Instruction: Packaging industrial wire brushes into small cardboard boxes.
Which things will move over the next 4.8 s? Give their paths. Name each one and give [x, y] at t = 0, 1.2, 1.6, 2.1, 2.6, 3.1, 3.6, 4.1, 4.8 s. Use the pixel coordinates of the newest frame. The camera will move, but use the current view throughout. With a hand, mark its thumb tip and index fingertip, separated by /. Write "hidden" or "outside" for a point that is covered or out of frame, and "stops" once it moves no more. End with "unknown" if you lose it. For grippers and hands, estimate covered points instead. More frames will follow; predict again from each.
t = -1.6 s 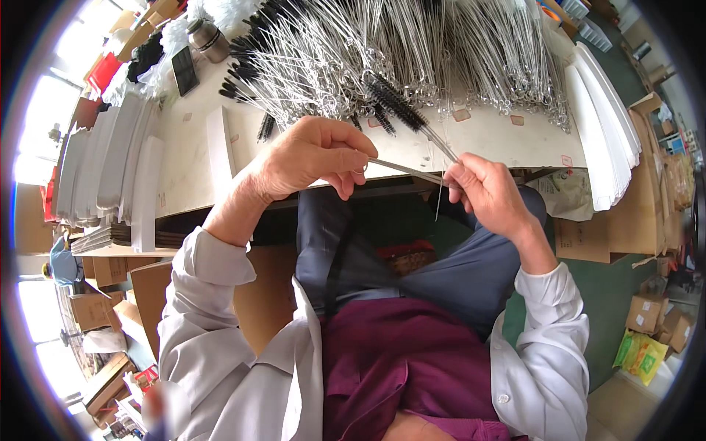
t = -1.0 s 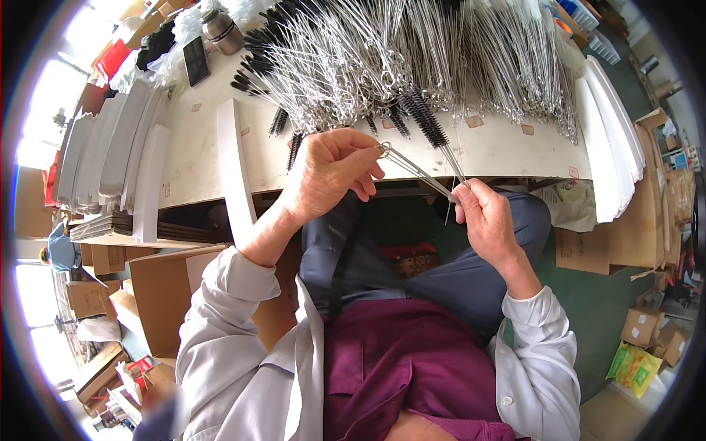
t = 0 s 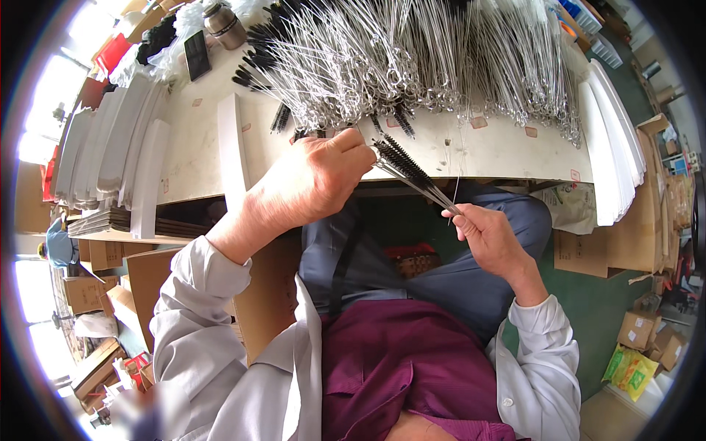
bundle of wire brushes: [432, 192] [436, 197] [410, 202] [395, 219] [361, 242] [359, 233] [375, 228] [377, 214] [416, 212]
long white cardboard box: [233, 161] [233, 161] [233, 173] [208, 168] [210, 154] [216, 159] [259, 161] [259, 172] [318, 199]
left hand: [356, 169]/[357, 165] [275, 157]/[249, 147] [249, 180]/[227, 181] [221, 162]/[228, 146] [229, 139]/[239, 116] [247, 144]/[270, 132] [298, 159]/[317, 158] [285, 161]/[305, 161] [364, 268]/[359, 249]
right hand: [457, 217]/[450, 214] [457, 222]/[454, 231] [435, 223]/[434, 233] [419, 237]/[421, 264] [391, 254]/[398, 289] [387, 246]/[393, 276] [359, 216]/[362, 241] [390, 235]/[392, 229] [390, 230]/[390, 213]

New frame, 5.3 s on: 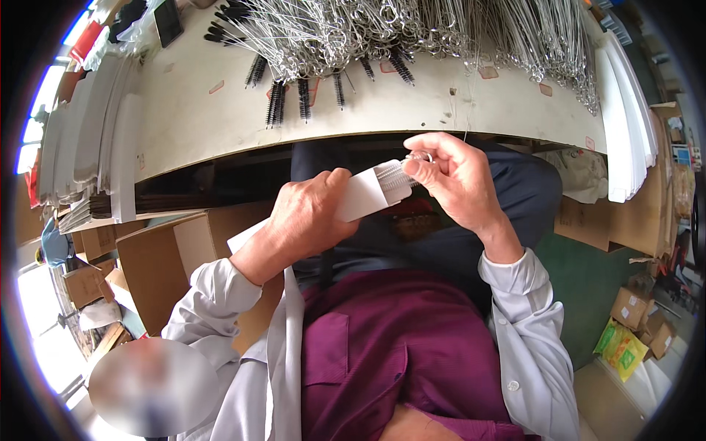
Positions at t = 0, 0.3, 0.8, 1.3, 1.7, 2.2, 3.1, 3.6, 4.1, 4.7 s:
bundle of wire brushes: [404, 171] [407, 169] [400, 175] [405, 175] [394, 181] [389, 180] hidden hidden hidden hidden
long white cardboard box: [325, 205] [334, 205] [344, 214] [343, 219] [350, 214] [356, 206] [369, 202] [371, 203] [372, 207] [371, 210]
left hand: [353, 214]/[347, 182] [358, 214]/[347, 186] [359, 223]/[345, 202] [364, 224]/[350, 205] [368, 223]/[352, 205] [369, 221]/[347, 204] [385, 227]/[372, 172] [389, 223]/[380, 172] [389, 223]/[378, 183] [389, 222]/[369, 192]
right hand: [407, 167]/[408, 150] [424, 164]/[420, 147] [413, 172]/[418, 165] [407, 172]/[419, 156] [394, 186]/[398, 167] [385, 202]/[392, 171] [407, 195]/[397, 184] [397, 197]/[392, 195] [395, 198]/[394, 196] [382, 199]/[384, 198]

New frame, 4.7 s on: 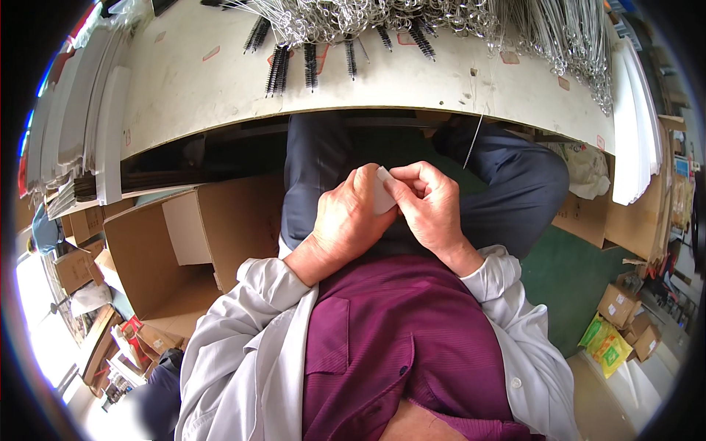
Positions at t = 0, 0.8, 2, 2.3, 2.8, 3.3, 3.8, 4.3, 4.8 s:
long white cardboard box: [381, 192] [378, 195] [284, 213] [127, 139] [108, 123] [111, 131] stops
long white cardboard box: hidden hidden hidden hidden hidden hidden [633, 128] [629, 133] [467, 47]
left hand: [393, 204]/[375, 170] [386, 208]/[375, 172] [303, 215]/[296, 200] [150, 143]/[144, 142] [131, 107]/[130, 100] [223, 76]/[222, 66] [228, 71]/[226, 64] [224, 71]/[221, 62] [363, 126]/[381, 75]
right hand: [388, 179]/[391, 178] [391, 187]/[393, 178] [385, 171]/[382, 148] [361, 181]/[359, 175] [369, 191]/[367, 185] [572, 184]/[565, 173] [609, 173]/[631, 166] [625, 185]/[643, 179] [545, 168]/[573, 126]

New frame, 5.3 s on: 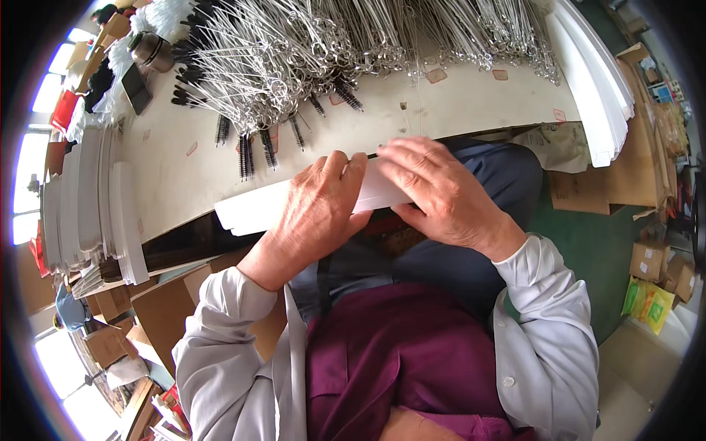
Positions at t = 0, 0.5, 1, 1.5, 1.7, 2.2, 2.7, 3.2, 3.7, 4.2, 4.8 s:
long white cardboard box: [336, 193] [313, 202] [310, 208] [311, 212] [313, 216] [330, 210] [357, 192] [364, 139] [378, 124] [387, 133] [397, 141]
left hand: [360, 212]/[361, 156] [348, 207]/[342, 161] [343, 212]/[341, 165] [341, 221]/[343, 179] [344, 226]/[343, 183] [348, 226]/[341, 182] [347, 219]/[339, 170] [366, 165]/[355, 122] [381, 143]/[371, 105] [341, 175]/[330, 132] [313, 180]/[317, 144]
right hand: [402, 206]/[385, 168] [391, 202]/[403, 165] [390, 198]/[392, 177] [398, 188]/[386, 192] [387, 209]/[394, 174] [388, 216]/[378, 173] [400, 211]/[383, 163] [429, 151]/[414, 110] [436, 129]/[420, 99] [447, 142]/[445, 98] [492, 135]/[479, 104]

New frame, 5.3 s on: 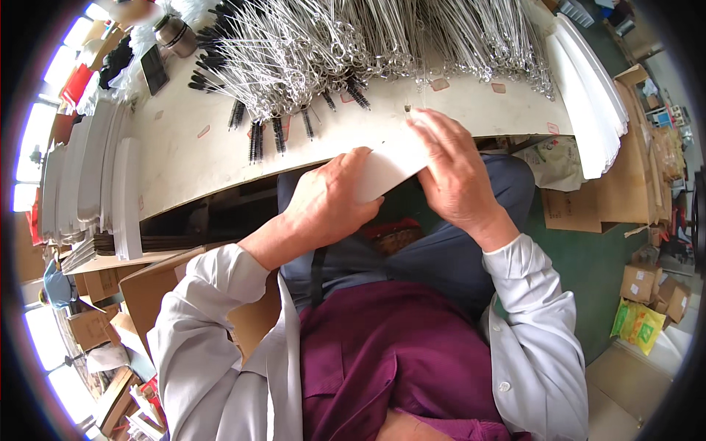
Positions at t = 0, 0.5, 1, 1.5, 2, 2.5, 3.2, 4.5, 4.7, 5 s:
long white cardboard box: [373, 176] [353, 211] [354, 225] [357, 227] [362, 229] [362, 233] [355, 232] [200, 193] [194, 178] [192, 153]
left hand: [374, 205]/[367, 155] [358, 232]/[349, 183] [371, 238]/[364, 194] [376, 236]/[362, 206] [379, 235]/[359, 207] [376, 243]/[359, 219] [372, 243]/[354, 214] [208, 140]/[185, 152] [196, 118]/[175, 126] [241, 135]/[227, 119]
right hand: [426, 160]/[417, 125] [389, 205]/[391, 185] [370, 226]/[370, 226] [373, 223]/[375, 202] [371, 218]/[373, 217] [371, 220]/[374, 224] [367, 228]/[366, 218] [433, 133]/[435, 123] [461, 102]/[463, 98] [436, 96]/[436, 79]

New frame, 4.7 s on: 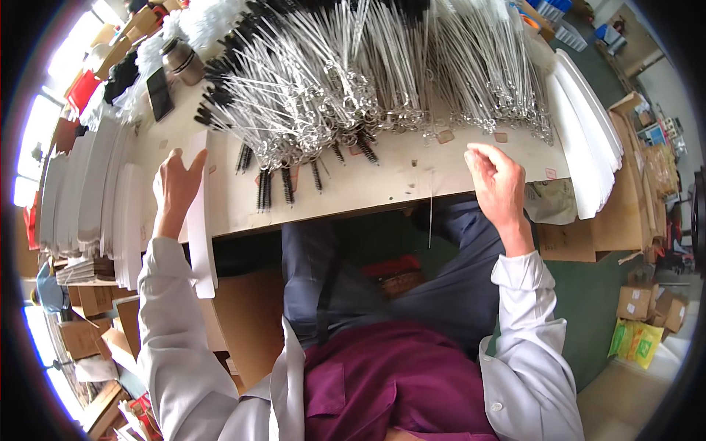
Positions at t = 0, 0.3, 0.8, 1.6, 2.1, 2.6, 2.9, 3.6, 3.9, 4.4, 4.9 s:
thin white-bristled wire brush: [431, 198] [431, 198] [431, 198] [463, 84] [474, 27] [461, 16] [467, 23] [553, 77] [566, 135] [553, 149] [503, 143]
small bunch of black-bristled wire brushes: hidden hidden hidden hidden hidden hidden hidden [458, 107] [476, 148] [474, 154] [474, 156]
left hand: [203, 153]/[181, 158] [252, 181]/[237, 162] [341, 199]/[337, 173] [415, 196]/[411, 184] [446, 150]/[441, 127] [446, 137]/[423, 108] [439, 140]/[421, 101] [437, 136]/[421, 96] [443, 128]/[441, 106] [495, 207]/[492, 203] [509, 204]/[502, 212]
right hand: [467, 154]/[469, 149] [442, 146]/[443, 128] [426, 151]/[430, 122] [427, 69]/[429, 75] [428, 72]/[432, 81] [437, 73]/[447, 78] [445, 82]/[457, 86] [489, 141]/[500, 147] [515, 204]/[519, 209] [504, 230]/[510, 235] [501, 225]/[509, 229]

